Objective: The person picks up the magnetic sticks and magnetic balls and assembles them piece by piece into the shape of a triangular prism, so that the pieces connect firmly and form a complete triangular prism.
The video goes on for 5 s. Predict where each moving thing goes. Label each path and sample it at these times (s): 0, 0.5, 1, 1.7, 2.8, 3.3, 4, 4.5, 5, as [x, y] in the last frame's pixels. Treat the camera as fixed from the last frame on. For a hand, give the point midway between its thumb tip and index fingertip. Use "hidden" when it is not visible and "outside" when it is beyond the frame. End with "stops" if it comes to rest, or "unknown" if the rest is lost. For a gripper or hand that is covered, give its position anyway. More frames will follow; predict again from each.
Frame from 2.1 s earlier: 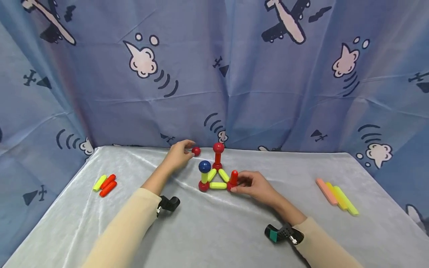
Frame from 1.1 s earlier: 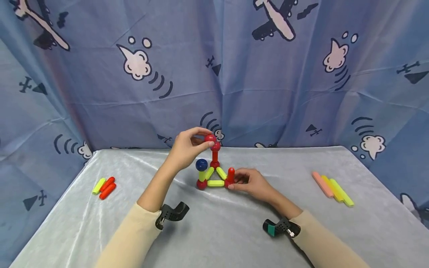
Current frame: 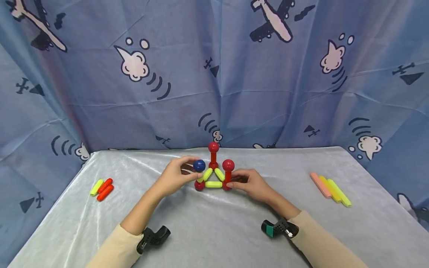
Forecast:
long pink magnetic stick: [320, 185] [320, 185] [318, 183] [316, 181] [208, 160] [213, 169] [210, 172] [215, 175] [215, 175]
left hand: [210, 166] [211, 166] [210, 165] [209, 164] [208, 162] [207, 162] [208, 162] [209, 164] [210, 179]
right hand: [234, 181] [253, 184] [288, 179] [324, 179] [214, 162] [217, 174] [218, 176] [226, 159] [330, 176]

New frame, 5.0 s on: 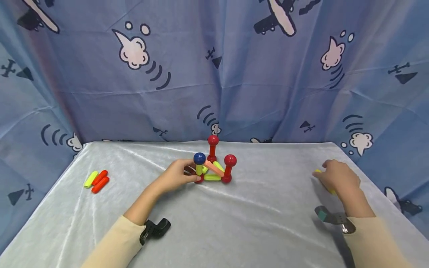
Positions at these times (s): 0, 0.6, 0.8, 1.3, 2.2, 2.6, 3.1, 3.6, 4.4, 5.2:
red magnetic ball: [231, 160] [246, 154] [246, 154] [246, 154] [236, 144] [231, 139] [231, 139] [231, 139] [211, 139] [211, 149]
triangular magnetic stick-and-ball frame: [213, 167] [230, 178] [230, 178] [230, 178] [223, 166] [223, 166] [223, 166] [223, 166] [224, 159] [225, 161]
long pink magnetic stick: [214, 168] hidden hidden hidden hidden hidden hidden hidden [224, 150] [224, 151]
long yellow magnetic stick: [325, 182] [316, 176] [312, 172] [274, 152] [221, 149] [221, 163] [222, 166] [223, 167] [231, 168] [232, 157]
left hand: [209, 173] [236, 192] [229, 181] [226, 176] [217, 163] [216, 162] [217, 163] [219, 167] [229, 175] [213, 147]
right hand: [325, 170] [319, 173] [313, 169] [274, 144] [221, 145] [222, 160] [225, 163] [236, 150] [243, 160] [320, 165]

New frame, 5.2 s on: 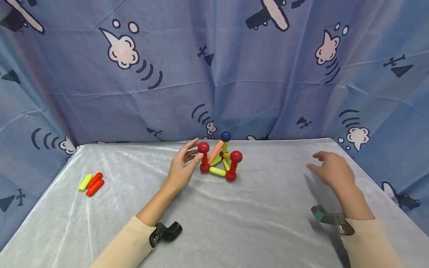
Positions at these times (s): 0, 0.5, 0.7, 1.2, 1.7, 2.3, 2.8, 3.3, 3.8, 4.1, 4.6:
long pink magnetic stick: [216, 151] [216, 151] [216, 151] [216, 151] [216, 151] [216, 151] [216, 151] [216, 151] [211, 148] [207, 149] [207, 149]
long yellow magnetic stick: [227, 156] [227, 156] [227, 156] [227, 156] [227, 156] [227, 156] [227, 156] [227, 156] [223, 153] [218, 154] [218, 154]
long lime magnetic stick: [333, 179] [332, 178] [320, 164] [249, 141] [213, 149] [218, 160] [217, 160] [219, 162] [218, 162] [214, 164] [214, 164]
left hand: [208, 146] [212, 148] [212, 147] [213, 147] [213, 147] [212, 146] [213, 147] [214, 151] [212, 167] [201, 170] unknown
right hand: [317, 161] [342, 179] [325, 165] [255, 142] [219, 151] [225, 163] [225, 164] [238, 149] [236, 172] [232, 171] [231, 170]

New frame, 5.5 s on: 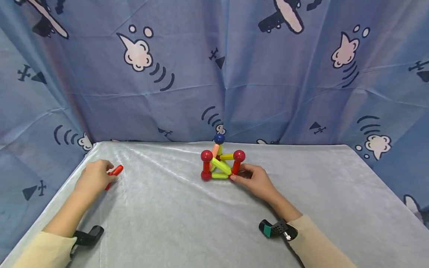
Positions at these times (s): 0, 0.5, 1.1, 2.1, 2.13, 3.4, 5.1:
red magnetic ball: [206, 156] [206, 156] [206, 156] hidden hidden [206, 142] [223, 138]
long pink magnetic stick: [215, 151] [215, 151] [215, 151] hidden hidden [219, 153] [225, 157]
long lime magnetic stick: [221, 166] [221, 166] [221, 166] [221, 166] [221, 166] [206, 170] [217, 151]
short red magnetic stick: [116, 171] [154, 149] [205, 139] [224, 155] [224, 155] [209, 152] [216, 144]
left hand: [123, 174] [166, 140] [215, 141] [235, 156] [235, 156] [214, 142] unknown
right hand: [238, 174] [239, 175] [239, 175] [245, 162] [246, 160] [229, 169] [241, 155]

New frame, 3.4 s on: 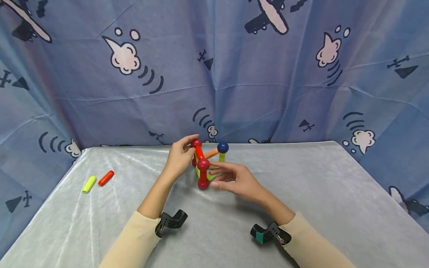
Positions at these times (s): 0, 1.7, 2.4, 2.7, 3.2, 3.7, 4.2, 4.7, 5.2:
red magnetic ball: [197, 143] [214, 138] [214, 138] [214, 138] [214, 138] [214, 138] [214, 138] [219, 142] [226, 154]
long pink magnetic stick: [211, 154] [217, 157] [217, 157] [217, 157] [217, 157] hidden hidden hidden [216, 171]
long yellow magnetic stick: [213, 160] [213, 160] [213, 160] [213, 160] [213, 160] [213, 160] [213, 160] [204, 167] hidden
long lime magnetic stick: [198, 171] [208, 152] [208, 152] [208, 152] [208, 152] [209, 151] [210, 151] [211, 151] [213, 160]
short red magnetic stick: [200, 153] [207, 144] [207, 144] [207, 144] [207, 144] [207, 144] [207, 144] [207, 145] [212, 150]
short red magnetic stick: [106, 178] [106, 178] [130, 167] [167, 152] [206, 146] [212, 155] [212, 156] [205, 156] [200, 156]
right hand: [221, 169] [232, 155] [232, 156] [232, 156] [231, 156] [232, 156] [231, 156] [222, 163] [232, 151]

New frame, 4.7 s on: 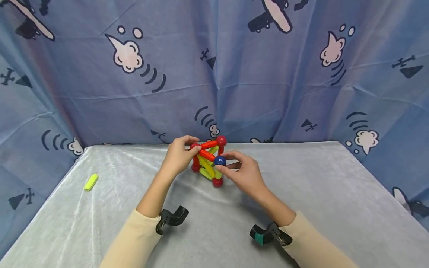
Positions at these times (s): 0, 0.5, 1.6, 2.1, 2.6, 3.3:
red magnetic ball: [221, 141] [228, 153] stops
long yellow magnetic stick: [206, 166] hidden [211, 151] [211, 151] [211, 151] hidden
long lime magnetic stick: [213, 150] [215, 159] [220, 156] [220, 156] [220, 156] hidden
short red magnetic stick: [209, 144] [214, 149] [223, 145] stops
short red magnetic stick: [207, 155] [202, 155] [210, 143] stops
short lime magnetic stick: [91, 182] [91, 182] hidden [122, 160] [200, 141] [215, 155]
left hand: [208, 144] [217, 150] unknown
right hand: [224, 162] [234, 151] stops

